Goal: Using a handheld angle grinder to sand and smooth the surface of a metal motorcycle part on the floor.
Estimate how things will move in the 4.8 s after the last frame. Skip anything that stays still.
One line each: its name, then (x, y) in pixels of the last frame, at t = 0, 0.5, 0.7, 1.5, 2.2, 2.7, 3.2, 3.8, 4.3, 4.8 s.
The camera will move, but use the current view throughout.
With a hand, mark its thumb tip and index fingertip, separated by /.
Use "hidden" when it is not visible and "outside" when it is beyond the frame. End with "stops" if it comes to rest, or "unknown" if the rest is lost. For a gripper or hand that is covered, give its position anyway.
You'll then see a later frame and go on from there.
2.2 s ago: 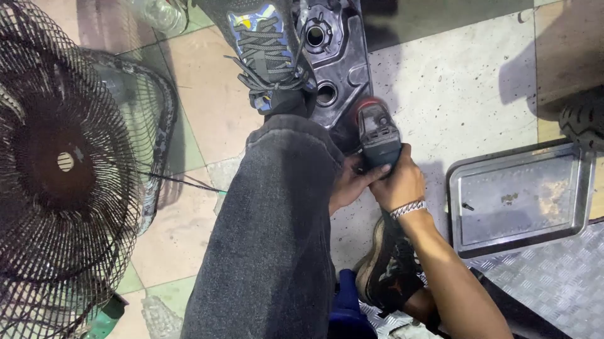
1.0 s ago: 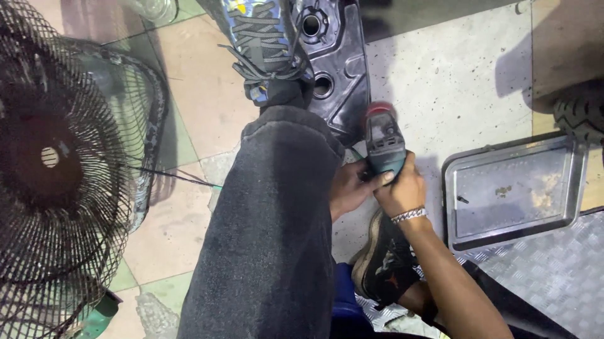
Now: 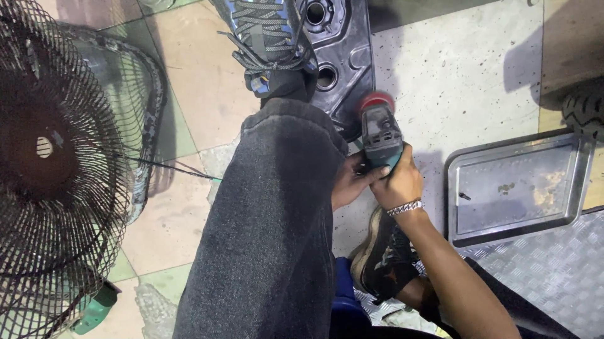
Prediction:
teal angle grinder with red wire brush: (382, 143) (380, 145) (377, 146) (369, 145) (389, 165) (392, 165) (390, 160) (392, 148) (382, 151) (383, 153)
left hand: (387, 167)/(382, 147) (386, 168)/(381, 151) (382, 169)/(378, 155) (385, 177)/(378, 166) (403, 187)/(388, 182) (409, 178)/(390, 180) (405, 173)/(390, 175) (401, 168)/(389, 164) (390, 171)/(385, 161) (390, 173)/(387, 160)
right hand: (383, 172)/(397, 148) (382, 174)/(396, 150) (379, 176)/(392, 151) (368, 171)/(384, 144) (384, 196)/(400, 175) (390, 193)/(408, 169) (389, 186)/(410, 160) (391, 177)/(411, 152) (385, 177)/(401, 151) (384, 178)/(402, 153)

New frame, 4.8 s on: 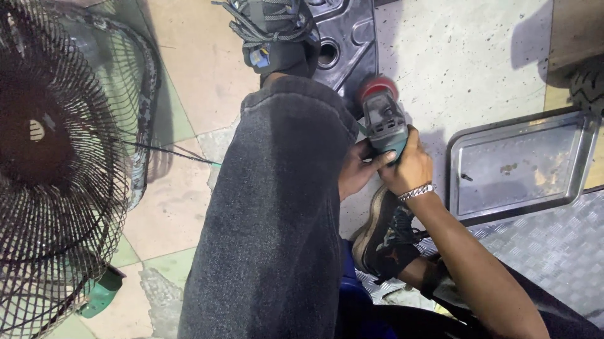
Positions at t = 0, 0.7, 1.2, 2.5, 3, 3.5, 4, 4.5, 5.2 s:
teal angle grinder with red wire brush: (387, 132) (371, 129) (413, 137) (419, 157) (392, 177) (371, 187) (356, 195) (365, 195) (379, 184)
metal motorcycle fuel tank: (338, 40) (338, 40) (338, 40) (325, 56) (354, 72) (351, 86) (362, 90) (364, 93) (360, 96)
left hand: (395, 152)/(391, 139) (379, 151)/(369, 133) (403, 174)/(394, 145) (286, 109)/(260, 69) (295, 72)/(283, 53) (299, 83)/(282, 58) (312, 100)/(294, 70) (307, 99)/(298, 80) (308, 107)/(303, 91)
right hand: (387, 158)/(406, 132) (373, 157)/(393, 126) (391, 159)/(418, 141) (399, 180)/(425, 154) (380, 201)/(408, 166) (357, 207)/(388, 171) (339, 212)/(367, 189) (346, 204)/(364, 187) (357, 185)/(386, 171)

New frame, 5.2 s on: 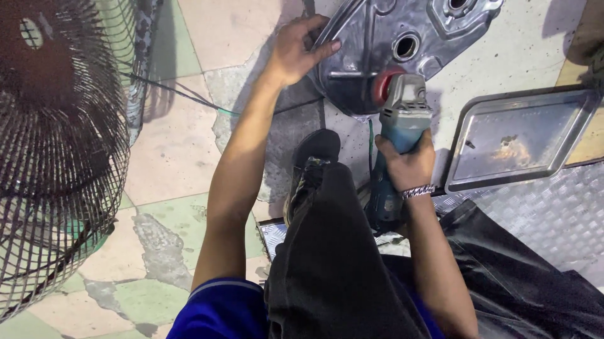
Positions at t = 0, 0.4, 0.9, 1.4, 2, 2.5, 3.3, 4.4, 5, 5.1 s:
teal angle grinder with red wire brush: (400, 139) (399, 138) (454, 121) (450, 108) (441, 104) (455, 97) (428, 100) (424, 131) stops
metal motorcycle fuel tank: (401, 40) (400, 41) (384, 31) (384, 30) (383, 28) (383, 28) (384, 29) (386, 34) stops
left hand: (340, 45)/(334, 25) (338, 50)/(333, 30) (348, 41)/outside (347, 47)/outside (349, 48)/outside (350, 46)/outside (347, 43)/outside (342, 47)/outside (333, 54)/(301, 17) (330, 56)/(304, 17)
right hand: (378, 138)/(408, 127) (379, 137)/(407, 125) (429, 135)/(462, 119) (429, 125)/(460, 110) (423, 124)/(460, 101) (430, 114)/(466, 98) (409, 121)/(444, 101) (402, 141)/(432, 126) (394, 133)/(426, 118) (398, 136)/(427, 119)

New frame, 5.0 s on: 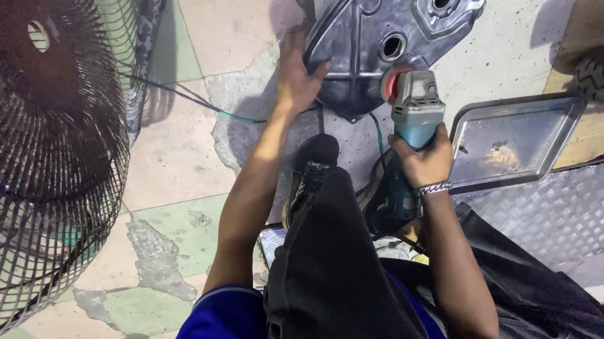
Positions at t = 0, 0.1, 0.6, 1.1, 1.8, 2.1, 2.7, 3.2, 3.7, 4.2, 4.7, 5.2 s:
teal angle grinder with red wire brush: (415, 134) (419, 135) (425, 133) (405, 134) (359, 111) (358, 110) (360, 114) (364, 113) (418, 155) (417, 160) (418, 154) (420, 153)
metal motorcycle fuel tank: (385, 45) (384, 47) (383, 47) (381, 47) (388, 42) (389, 42) (385, 42) (389, 41) (382, 47) (403, 57) stops
left hand: (332, 61)/(301, 26) (329, 63)/(304, 26) (321, 69)/(302, 36) (297, 77)/(290, 65) (281, 88)/(284, 86) (280, 90)/(284, 86) (281, 78)/(287, 75) (279, 78)/(285, 77) (301, 77)/(299, 79) (326, 123)/(322, 116) (346, 114)/(337, 96) (344, 116)/(335, 98)
right hand: (392, 139)/(422, 124) (396, 142)/(424, 125) (400, 139)/(434, 124) (382, 147)/(411, 126) (345, 137)/(378, 105) (345, 137)/(379, 102) (348, 143)/(378, 109) (352, 145)/(383, 109) (392, 158)/(420, 146) (395, 162)/(419, 155) (392, 155)/(418, 145) (391, 149)/(417, 141)

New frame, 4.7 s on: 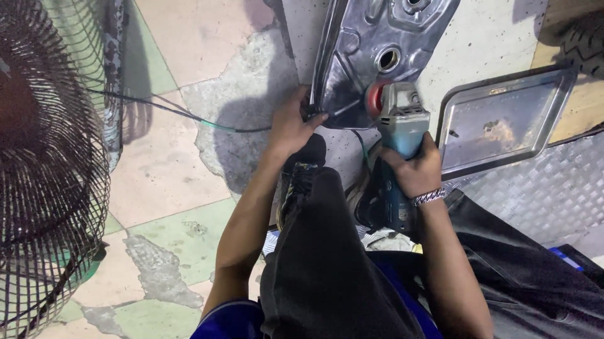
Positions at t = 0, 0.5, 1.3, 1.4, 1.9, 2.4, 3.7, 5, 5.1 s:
teal angle grinder with red wire brush: (402, 146) (405, 145) (403, 172) (400, 170) (400, 174) (404, 181) (390, 177) (399, 172) (400, 172)
metal motorcycle fuel tank: (379, 49) (381, 50) (382, 51) (381, 50) (386, 53) (378, 62) (379, 61) (388, 59) (388, 59)
left hand: (326, 112)/(315, 94) (324, 114)/(314, 96) (326, 112)/(315, 98) (325, 112)/(316, 99) (320, 116)/(317, 107) (328, 132)/(317, 121) (325, 141)/(315, 123) (336, 121)/(324, 116) (340, 119)/(326, 114)
right hand: (376, 149)/(402, 137) (375, 144)/(401, 132) (382, 176)/(405, 163) (381, 176)/(404, 162) (379, 176)/(401, 165) (386, 178)/(403, 173) (374, 185)/(397, 169) (375, 178)/(404, 162) (375, 178)/(404, 162)

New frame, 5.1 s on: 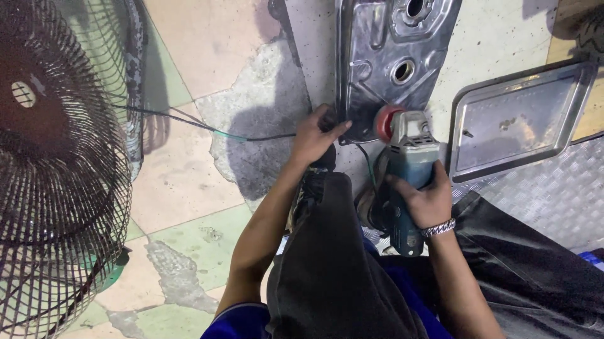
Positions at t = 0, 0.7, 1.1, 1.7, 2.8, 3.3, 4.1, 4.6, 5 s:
teal angle grinder with red wire brush: (412, 171) (422, 175) (442, 175) (433, 175) (428, 177) (428, 178) (407, 161) (377, 145) (394, 145)
metal motorcycle fuel tank: (394, 59) (398, 58) (364, 48) (322, 41) (326, 53) (328, 58) stops
left hand: (349, 120)/(335, 117) (372, 90)/(344, 56) (332, 77)/(305, 47) (322, 96)/(258, 17) (329, 105)/(308, 51) (325, 100)/(339, 77) (335, 113)/(346, 94) (322, 105)/(334, 87) (323, 103)/(333, 88)
right hand: (386, 178)/(416, 161) (401, 179)/(422, 170) (424, 178)/(443, 167) (416, 178)/(433, 165) (409, 183)/(430, 174) (408, 186)/(431, 179) (388, 172)/(419, 151) (358, 158)/(387, 145) (379, 147)/(408, 134)

